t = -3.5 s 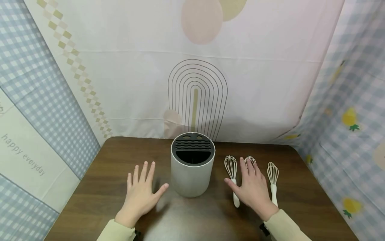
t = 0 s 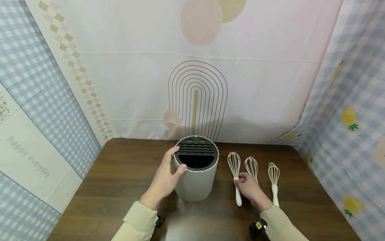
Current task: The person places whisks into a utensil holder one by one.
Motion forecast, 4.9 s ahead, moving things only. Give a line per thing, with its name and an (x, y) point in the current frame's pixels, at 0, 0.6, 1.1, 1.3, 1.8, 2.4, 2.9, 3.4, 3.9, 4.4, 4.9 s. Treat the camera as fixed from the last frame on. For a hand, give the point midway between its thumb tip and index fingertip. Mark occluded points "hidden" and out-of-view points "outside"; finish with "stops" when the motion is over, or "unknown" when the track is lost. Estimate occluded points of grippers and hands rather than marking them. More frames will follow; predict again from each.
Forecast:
white whisk: (236, 178) (237, 163) (244, 146) (246, 141) (246, 134) (225, 137) (210, 144) (201, 149) (196, 155) (194, 161) (194, 161)
right hand: (237, 177) (238, 162) (245, 145) (246, 142) (246, 134) (226, 135) (211, 141) (204, 144) (200, 146) (201, 149) (225, 150)

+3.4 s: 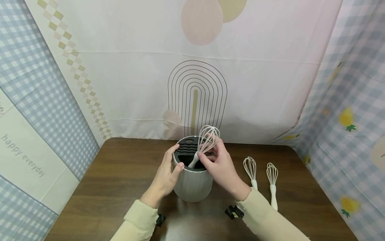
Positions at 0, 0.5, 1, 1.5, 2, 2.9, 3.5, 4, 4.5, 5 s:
white whisk: (201, 149) (196, 154) (194, 160) stops
white whisk: (253, 180) (253, 180) (253, 180) (253, 180) (253, 180) (253, 180) (251, 179) (251, 180) (252, 171) (247, 156)
right hand: (204, 144) (200, 146) (201, 149) (225, 150) (242, 161) (256, 176) (254, 179) (256, 180) (256, 172) (252, 155)

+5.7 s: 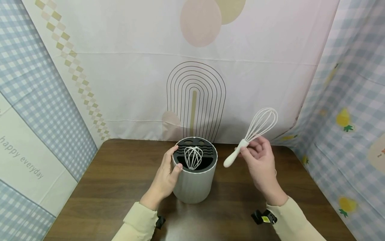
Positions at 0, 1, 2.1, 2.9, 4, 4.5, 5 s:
white whisk: (247, 140) (212, 144) (200, 153) (206, 159) stops
right hand: (247, 141) (214, 145) (206, 146) (206, 148) (245, 156) (265, 167) (275, 176)

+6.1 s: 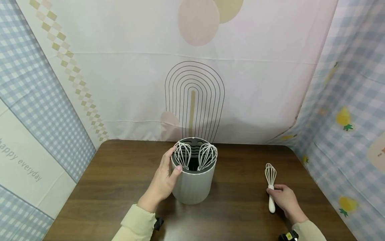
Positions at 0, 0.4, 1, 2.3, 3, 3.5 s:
white whisk: (271, 187) (272, 188) (262, 170) (246, 139) (214, 146) (211, 150)
right hand: (272, 187) (271, 187) (261, 169) (243, 140) (213, 147) (212, 147)

